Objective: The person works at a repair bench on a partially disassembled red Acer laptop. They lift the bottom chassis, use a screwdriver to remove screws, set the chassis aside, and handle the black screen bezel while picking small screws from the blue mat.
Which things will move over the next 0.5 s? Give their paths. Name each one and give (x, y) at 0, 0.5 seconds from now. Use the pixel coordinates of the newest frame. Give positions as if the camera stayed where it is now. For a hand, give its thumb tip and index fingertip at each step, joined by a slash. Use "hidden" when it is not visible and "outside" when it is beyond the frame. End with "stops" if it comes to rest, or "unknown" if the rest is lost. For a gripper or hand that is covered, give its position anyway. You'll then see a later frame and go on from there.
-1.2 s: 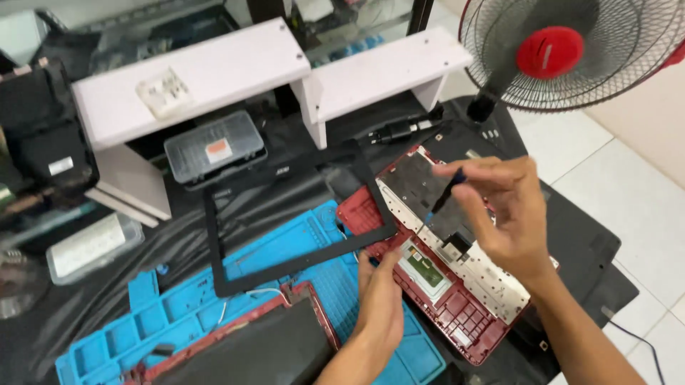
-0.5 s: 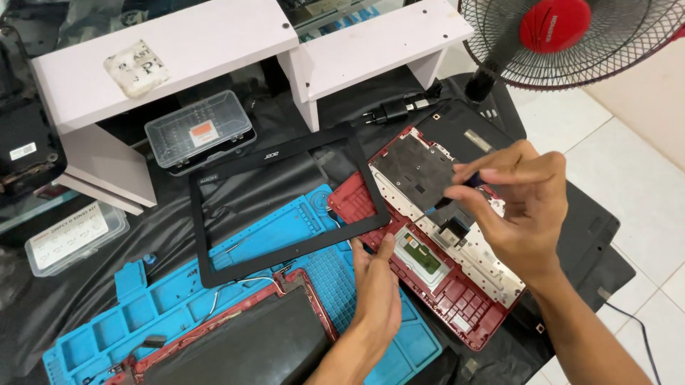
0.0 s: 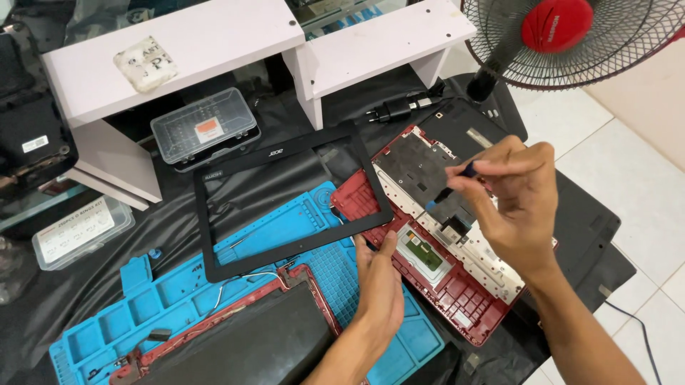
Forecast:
blue and black precision screwdriver: (443, 195) (481, 176)
left hand: (396, 233)/(368, 208) (390, 241)/(375, 223)
right hand: (461, 182)/(484, 167) (474, 128)/(551, 62)

